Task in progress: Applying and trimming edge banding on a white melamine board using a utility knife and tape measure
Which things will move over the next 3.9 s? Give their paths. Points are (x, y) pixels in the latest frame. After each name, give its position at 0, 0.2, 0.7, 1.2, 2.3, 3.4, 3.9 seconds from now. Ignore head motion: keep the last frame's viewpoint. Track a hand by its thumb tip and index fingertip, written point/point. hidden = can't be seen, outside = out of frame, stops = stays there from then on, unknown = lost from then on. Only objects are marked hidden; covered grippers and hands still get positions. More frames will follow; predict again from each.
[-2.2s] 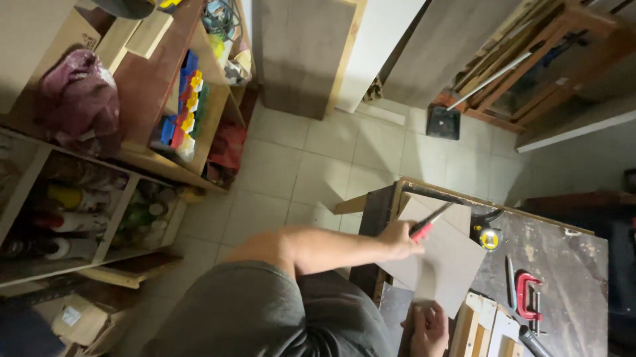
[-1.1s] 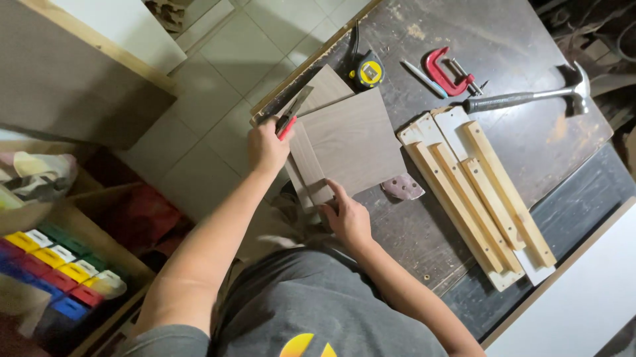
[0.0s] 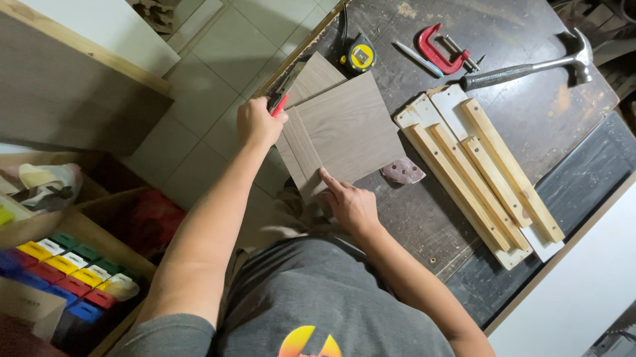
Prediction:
red utility knife: (281, 98) (281, 94) (278, 98) (287, 97) (286, 97) (299, 215) (314, 209)
long wood-grain edge banding strip: (310, 169) (308, 168) (316, 182) (319, 195) (319, 194) (325, 203) (330, 205)
left hand: (281, 117)/(273, 110) (280, 116)/(273, 112) (279, 117)/(272, 114) (285, 120)/(275, 108) (282, 116)/(276, 107) (286, 236)/(287, 216) (305, 222)/(312, 208)
right hand: (325, 195)/(319, 171) (324, 182)/(320, 174) (327, 190)/(293, 142) (326, 192)/(291, 142) (325, 193)/(285, 137) (328, 191)/(290, 141) (331, 190)/(294, 143)

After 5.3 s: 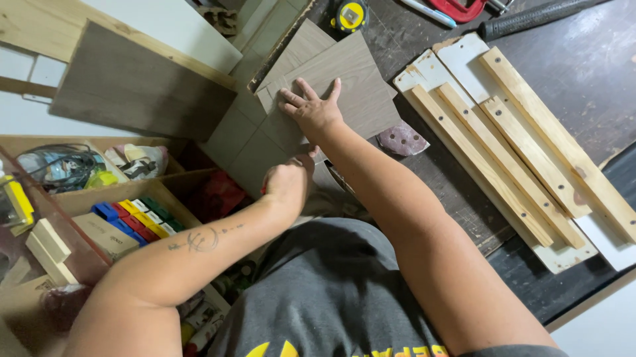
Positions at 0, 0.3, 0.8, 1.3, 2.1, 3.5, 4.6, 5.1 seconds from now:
left hand: (298, 171)/(298, 160) (298, 172)/(298, 161) (294, 171)/(298, 161) (288, 174)/(289, 165) (289, 174)/(291, 165) (293, 175)/(290, 175) (287, 180)/(284, 178) (281, 181)/(282, 174)
right hand: (319, 140)/(284, 111) (319, 142)/(284, 112) (321, 148)/(284, 112) (319, 149)/(284, 111) (320, 150)/(283, 111) (317, 144)/(282, 110) (320, 154)/(283, 111) (321, 156)/(283, 112)

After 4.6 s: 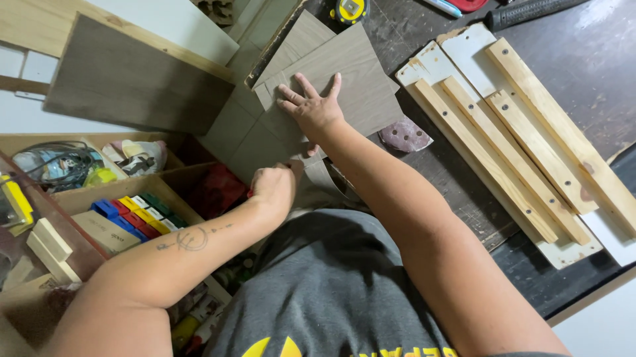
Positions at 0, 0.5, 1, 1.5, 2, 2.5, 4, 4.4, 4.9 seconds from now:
red utility knife: (286, 167) (285, 168) (266, 145) (247, 120) (268, 64) (268, 62) (330, 135) (258, 201) (315, 241)
long wood-grain edge banding strip: (317, 173) hidden hidden hidden hidden hidden hidden hidden (400, 196)
short wood-grain edge banding strip: hidden (288, 117) (288, 115) (289, 104) (294, 115) (290, 113) (459, 180) (449, 181) (449, 181)
left hand: (286, 179)/(283, 176) (280, 180)/(281, 172) (265, 201)/(266, 208) (260, 131)/(255, 123) (281, 87)/(272, 80) (272, 87)/(266, 83) (351, 152)/(347, 151) (272, 189)/(262, 190) (322, 250)/(313, 245)
right hand: (319, 151)/(281, 108) (320, 153)/(281, 109) (315, 143)/(282, 108) (318, 158)/(292, 141) (294, 166)/(299, 160) (294, 164)/(293, 159) (451, 203)/(451, 197) (354, 238)/(356, 234) (361, 237)/(363, 234)

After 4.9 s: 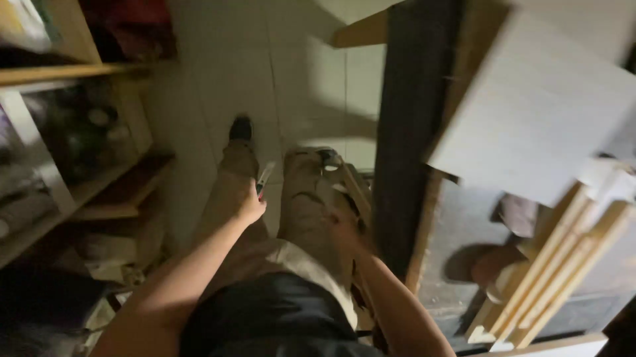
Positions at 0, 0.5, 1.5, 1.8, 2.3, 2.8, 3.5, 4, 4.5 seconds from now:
red utility knife: (261, 183) (251, 178) (256, 176) (262, 180) (254, 182) (199, 177) (421, 332) (461, 325) (476, 351)
long wood-grain edge banding strip: (333, 171) (333, 171) (333, 171) (331, 165) (304, 166) (277, 224) (336, 319) outside outside
left hand: (264, 198)/(256, 186) (262, 198)/(256, 195) (264, 195)/(257, 198) (271, 199)/(264, 203) (265, 199)/(259, 202) (210, 188)/(194, 187) (396, 308)/(407, 299) (436, 304)/(463, 304) outside
right hand: (322, 218)/(323, 214) (322, 184)/(327, 183) (319, 198)/(323, 189) (321, 158)/(319, 163) (302, 169)/(310, 165) (273, 246)/(276, 234) (333, 343)/(334, 353) outside outside

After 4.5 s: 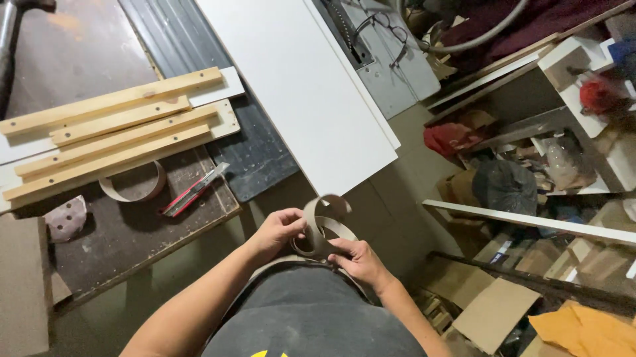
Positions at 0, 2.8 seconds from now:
long wood-grain edge banding strip: (323, 226) (256, 87)
left hand: (310, 224)/(312, 222) outside
right hand: (326, 257)/(320, 247) (308, 189)/(321, 171)

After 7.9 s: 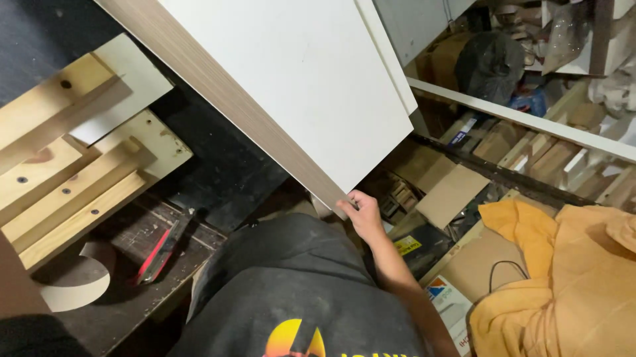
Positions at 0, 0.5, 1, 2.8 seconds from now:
long wood-grain edge banding strip: (234, 104) (242, 109) (188, 52) (243, 89)
right hand: (338, 201)/(344, 204) (339, 204)/(345, 207) (349, 204)/(326, 182) (344, 192)/(301, 162)

